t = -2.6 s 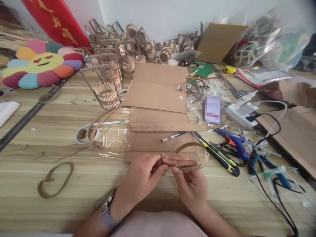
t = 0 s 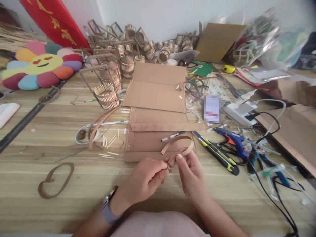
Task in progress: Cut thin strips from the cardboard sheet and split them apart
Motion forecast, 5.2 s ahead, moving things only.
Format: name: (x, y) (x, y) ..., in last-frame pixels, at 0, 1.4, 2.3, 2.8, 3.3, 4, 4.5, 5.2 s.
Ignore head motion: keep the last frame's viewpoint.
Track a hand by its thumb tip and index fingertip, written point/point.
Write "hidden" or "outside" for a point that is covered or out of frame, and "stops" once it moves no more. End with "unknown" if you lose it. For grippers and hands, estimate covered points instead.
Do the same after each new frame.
thin corrugated cardboard strip: (184, 151) (148, 177) (98, 137) stops
thin curled paper strip: hidden (233, 126) (220, 74) (197, 89) stops
wide flat cardboard strip: (168, 126) (168, 126) (168, 126) (164, 127) (168, 126) (168, 148) (165, 151) (164, 152)
black and clear pen: (172, 136) (172, 136) (172, 136) (171, 140) (219, 145) (209, 149) (197, 152) (196, 153)
left hand: (167, 168)/(161, 182) (124, 175)/(117, 184) (136, 152)/(136, 146) (148, 145)/(149, 142) (146, 127)/(148, 128) (143, 143)/(147, 146) (138, 151)/(145, 148) (129, 156)/(136, 154)
right hand: (178, 154)/(176, 156) (220, 138)/(215, 139) (214, 90)/(222, 78) (178, 135)/(175, 136) (207, 142)/(205, 141) (197, 151)/(199, 145) (187, 156)/(188, 151) (189, 155)/(187, 153)

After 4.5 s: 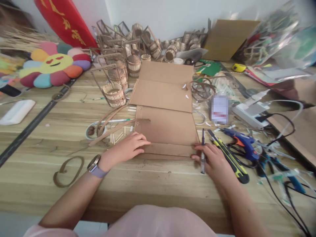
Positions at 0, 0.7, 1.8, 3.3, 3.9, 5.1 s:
wide flat cardboard strip: (170, 149) (170, 150) (169, 151) (177, 151) stops
black and clear pen: (203, 151) (202, 152) (211, 155) (208, 155) (237, 170) (200, 165)
left hand: (143, 149)/(150, 146) (135, 153)/(141, 152) (132, 151)/(141, 153) (151, 149)/(171, 154) (149, 148)/(176, 154) (150, 149)/(183, 152)
right hand: (192, 156)/(193, 151) (195, 155)/(193, 152) (206, 155)/(201, 158) (203, 155)/(199, 158) (222, 162)/(211, 150) (183, 160)/(180, 160)

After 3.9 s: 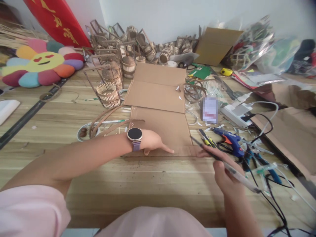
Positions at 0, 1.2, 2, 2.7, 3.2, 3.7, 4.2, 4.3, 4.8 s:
black and clear pen: (225, 165) (192, 164) (163, 177) (143, 169) (163, 170) (186, 180) (147, 169) (146, 169) (142, 169)
left hand: (144, 148)/(171, 153) (145, 149)/(177, 151) (146, 148)/(178, 151) (149, 145)/(178, 151) (145, 148)/(177, 152) (145, 147)/(178, 152) (153, 146)/(177, 152) (151, 145)/(177, 151) (147, 145)/(177, 151)
right hand: (213, 159)/(202, 148) (177, 159)/(174, 159) (151, 169)/(144, 166) (133, 166)/(128, 163) (151, 164)/(147, 163) (170, 169)/(166, 167) (136, 165)/(131, 164) (135, 164)/(131, 164) (133, 166)/(127, 163)

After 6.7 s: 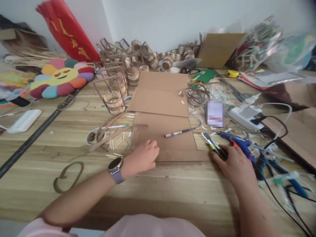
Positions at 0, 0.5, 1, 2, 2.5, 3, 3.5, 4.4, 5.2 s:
wide flat cardboard strip: (175, 155) (179, 156) (164, 129) (160, 127) stops
yellow and black utility knife: (218, 149) (226, 147) (232, 155) (200, 177) (196, 177) (169, 159) (167, 160) (164, 160) (174, 162)
left hand: (151, 159)/(154, 158) (155, 157)/(156, 156) (154, 140)/(156, 135) (146, 161)/(151, 157) (143, 159)/(148, 155) (154, 149)/(155, 138) unknown
right hand: (214, 151)/(219, 147) (218, 149)/(226, 144) (219, 148)/(231, 149) (193, 168)/(186, 157) (183, 172)/(176, 165) (165, 161)/(169, 158) (165, 162)/(169, 159) (176, 160)/(168, 160) (186, 159)/(178, 160)

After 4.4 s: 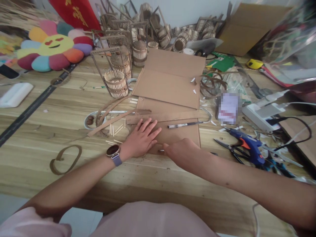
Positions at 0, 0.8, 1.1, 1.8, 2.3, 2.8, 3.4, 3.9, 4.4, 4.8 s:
yellow and black utility knife: (166, 151) (175, 153) (184, 155) (197, 157) (208, 160) (210, 160) (211, 160) (214, 161) (186, 156) (162, 150)
left hand: (156, 140)/(160, 130) (155, 140)/(160, 130) (155, 140)/(160, 130) (155, 140)/(159, 130) (154, 140)/(159, 129) (154, 140)/(159, 129) (155, 140)/(160, 129) (155, 140)/(160, 129) (151, 135)/(157, 129) (151, 136)/(158, 129)
right hand: (179, 153)/(171, 152) (189, 152)/(180, 152) (200, 155)/(183, 150) (207, 155)/(192, 152) (211, 156)/(207, 156) (209, 159)/(208, 158) (209, 159)/(209, 157) (212, 159)/(214, 159) (184, 156)/(187, 153) (162, 151)/(166, 149)

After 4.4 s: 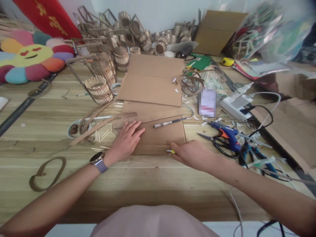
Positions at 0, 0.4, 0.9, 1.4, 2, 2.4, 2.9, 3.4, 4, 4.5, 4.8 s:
yellow and black utility knife: (173, 152) (150, 150) (150, 150) (152, 151) (148, 150) (152, 151) (177, 152) (209, 151) (156, 148) (146, 150) (145, 150)
right hand: (171, 153)/(175, 150) (150, 151)/(154, 148) (155, 150)/(156, 150) (159, 151)/(157, 150) (157, 151)/(155, 150) (165, 150)/(160, 151) (187, 150)/(179, 148) (212, 147)/(213, 149) (154, 151)/(159, 147) (152, 149)/(152, 148) (158, 150)/(151, 149)

